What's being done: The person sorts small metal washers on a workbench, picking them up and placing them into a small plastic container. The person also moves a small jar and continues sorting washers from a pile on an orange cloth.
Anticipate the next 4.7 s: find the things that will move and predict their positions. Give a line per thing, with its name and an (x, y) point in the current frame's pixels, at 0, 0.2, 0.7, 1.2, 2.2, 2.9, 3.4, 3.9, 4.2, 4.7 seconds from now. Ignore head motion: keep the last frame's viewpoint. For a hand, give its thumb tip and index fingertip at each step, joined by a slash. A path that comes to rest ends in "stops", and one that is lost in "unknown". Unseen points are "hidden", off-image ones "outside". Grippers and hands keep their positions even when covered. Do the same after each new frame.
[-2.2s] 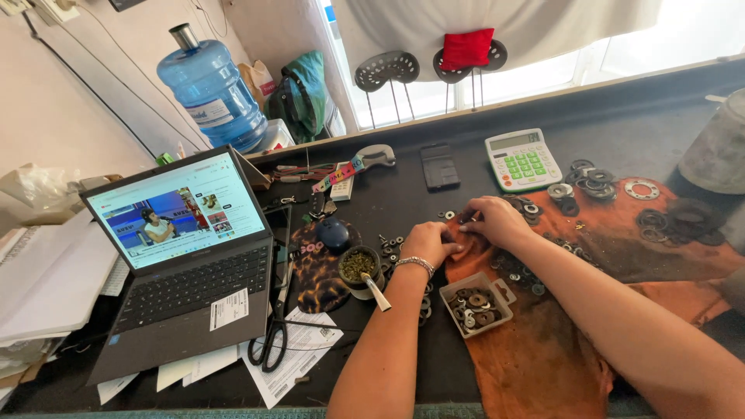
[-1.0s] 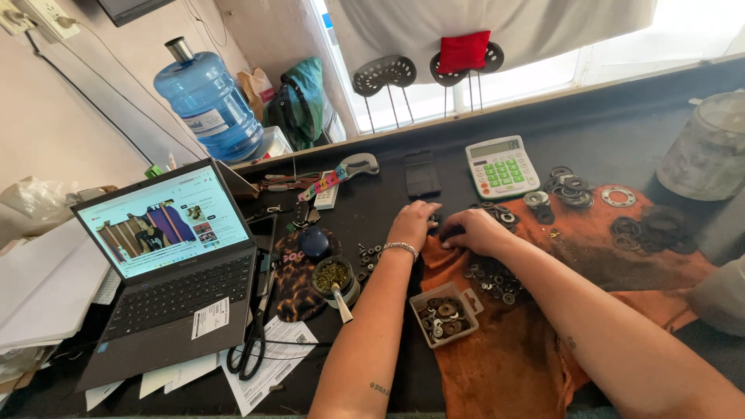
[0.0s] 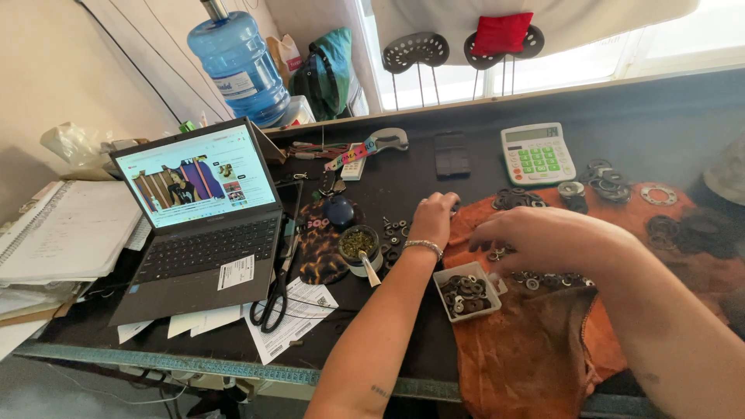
small rectangular plastic box of washers: (467, 292) (467, 292) (467, 292) (467, 292) (499, 299) outside outside outside hidden hidden
left hand: (450, 212)/(455, 204) (454, 259)/(469, 253) (436, 239)/(436, 221) (442, 218)/(437, 219) (464, 307)/(449, 267) (491, 373)/(480, 318) (482, 378)/(478, 326) (484, 379)/(480, 327) (485, 363)/(482, 327) (479, 357)/(476, 324)
right hand: (489, 278)/(479, 254) (526, 263)/(517, 247) (476, 240)/(469, 218) (487, 220)/(477, 182) (495, 331)/(478, 258) outside (627, 406)/(625, 341) (611, 399)/(595, 339) (449, 242)/(454, 223) (439, 245)/(435, 215)

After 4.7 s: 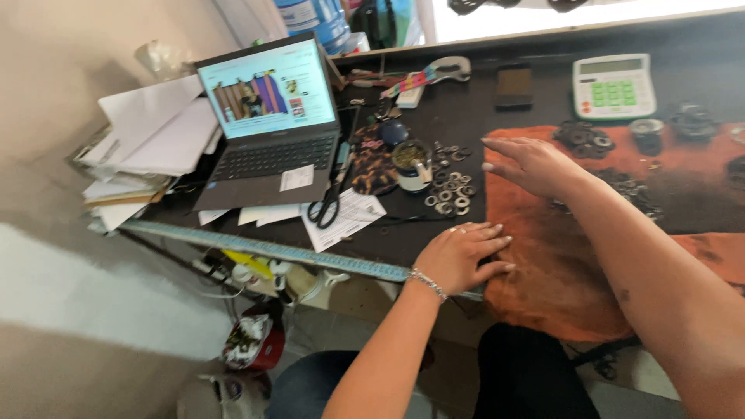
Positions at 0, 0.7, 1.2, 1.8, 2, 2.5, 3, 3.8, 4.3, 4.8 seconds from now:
mate cup with metal straw: (412, 165) (412, 165) (412, 165) (412, 165) (412, 165) (414, 165) (563, 253) (525, 288) (439, 89) (436, 109)
left hand: (508, 267)/(510, 240) (494, 255)/(493, 227) (505, 257)/(493, 223) (479, 235)/(478, 213) (433, 201)/(406, 162) (445, 174)/(393, 124) (556, 234)/(560, 188) (492, 274)/(505, 221) (460, 100)/(420, 54) (452, 122)/(410, 78)
right hand: (485, 166)/(485, 141) (490, 178)/(493, 154) (490, 190)/(491, 158) (494, 196)/(494, 159) (486, 192)/(490, 157) (476, 193)/(486, 161) (474, 195)/(485, 163) (479, 186)/(486, 161) (493, 157)/(508, 143) (476, 177)/(483, 150)

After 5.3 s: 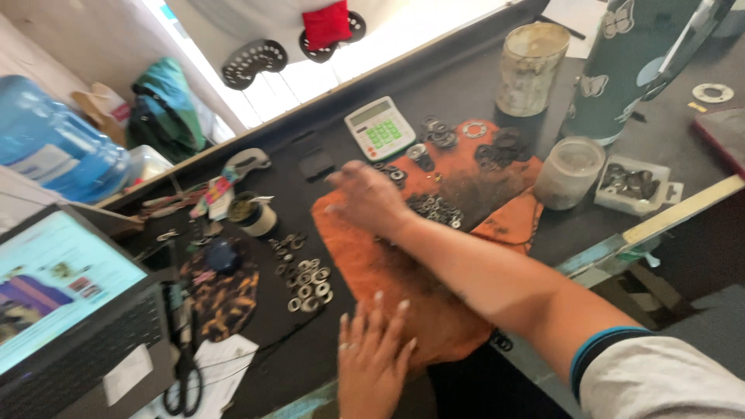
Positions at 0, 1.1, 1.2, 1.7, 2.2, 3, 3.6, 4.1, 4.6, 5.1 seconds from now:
small round translucent jar: (569, 173) (473, 280) (467, 291) (445, 289) (428, 282) stops
small bunch of metal washers: hidden hidden hidden hidden hidden hidden hidden hidden (388, 211) (402, 222)
left hand: (414, 341)/(404, 305) (416, 342)/(415, 310) (417, 343)/(416, 310) (417, 340)/(416, 311) (375, 284)/(375, 264) (418, 233)/(413, 212) (408, 227)/(415, 222) (401, 229)/(407, 221) (391, 213)/(384, 203) (402, 225)/(397, 209)
right hand: (329, 209)/(332, 177) (456, 319)/(480, 264) (455, 322)/(473, 274) (436, 321)/(453, 255) (459, 254)/(439, 231) (404, 203)/(406, 189) (406, 194)/(407, 190) (404, 200)/(405, 196) (402, 206)/(404, 201) (406, 206)/(407, 191)

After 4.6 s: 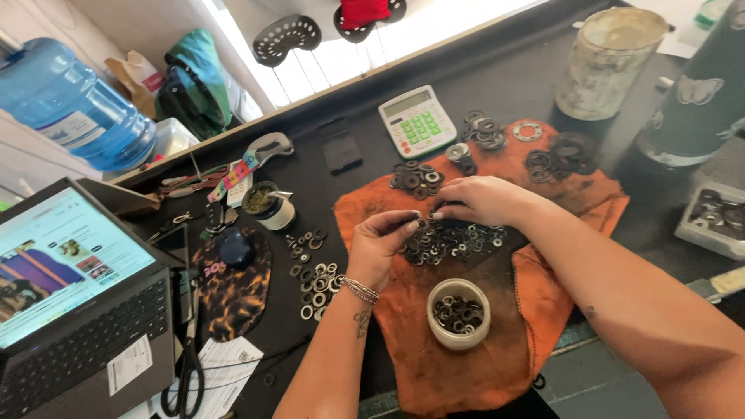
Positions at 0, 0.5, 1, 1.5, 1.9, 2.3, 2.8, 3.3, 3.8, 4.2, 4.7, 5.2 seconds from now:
small bunch of metal washers: (419, 221) (436, 242) (454, 274) (472, 312) hidden hidden hidden hidden hidden hidden hidden hidden
left hand: (421, 225)/(415, 211) (437, 246)/(432, 226) (454, 283)/(456, 267) (471, 315)/(489, 299) (446, 258)/(453, 241) (423, 268)/(408, 233) (421, 262)/(426, 245) (402, 256)/(421, 252) (442, 281)/(454, 280) (436, 279)/(465, 286) (424, 276)/(416, 249) (450, 262)/(435, 217)
right hand: (435, 216)/(436, 209) (440, 217)/(442, 198) (459, 243)/(443, 197) (458, 243)/(449, 212) (457, 240)/(440, 217) (457, 237)/(440, 222) (455, 229)/(447, 220) (454, 308)/(445, 306) (475, 231)/(462, 215) (461, 258)/(449, 207) (458, 243)/(452, 225) (442, 238)/(433, 226)

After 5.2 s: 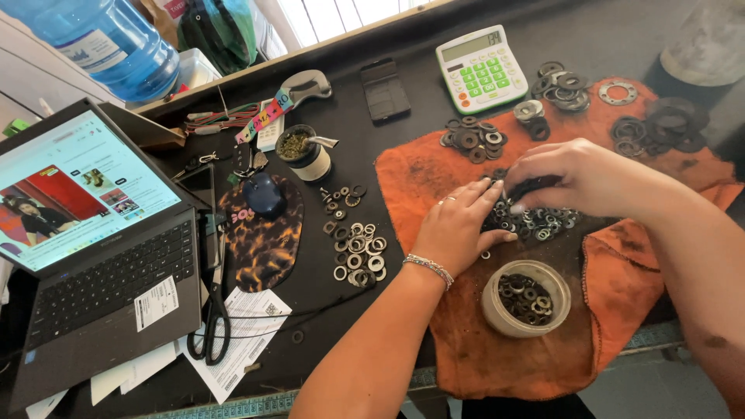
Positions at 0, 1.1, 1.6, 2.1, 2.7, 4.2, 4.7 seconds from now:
small bunch of metal washers: hidden hidden (474, 196) (530, 259) hidden hidden hidden
left hand: (511, 237)/(499, 185) (460, 212)/(490, 198) (474, 195)/(478, 181) (530, 254)/(541, 235) (536, 286)/(569, 288) (490, 245)/(486, 200) (483, 232)/(479, 223)
right hand: (516, 211)/(506, 195) (526, 189)/(516, 177) (500, 214)/(494, 194) (505, 217)/(505, 185) (507, 210)/(502, 195) (533, 244)/(525, 180) (523, 237)/(504, 208)

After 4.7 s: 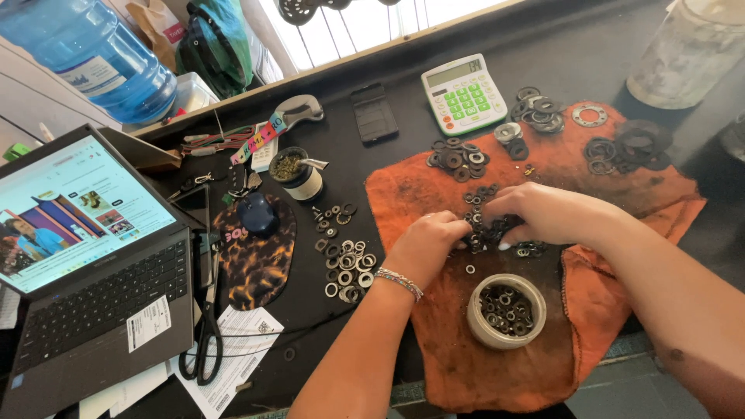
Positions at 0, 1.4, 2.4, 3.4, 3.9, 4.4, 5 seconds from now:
left hand: (465, 246)/(461, 237) (458, 233)/(462, 228) (497, 261)/(500, 245) (438, 321)/(441, 312) (488, 361)/(473, 365) (464, 357)/(475, 368) (499, 325)/(504, 319)
right hand: (501, 250)/(483, 222) (522, 297)/(494, 291) (539, 287)/(505, 258) (550, 399)/(544, 374) (555, 395)/(551, 385) (557, 401)/(552, 386) (565, 376)/(566, 350)

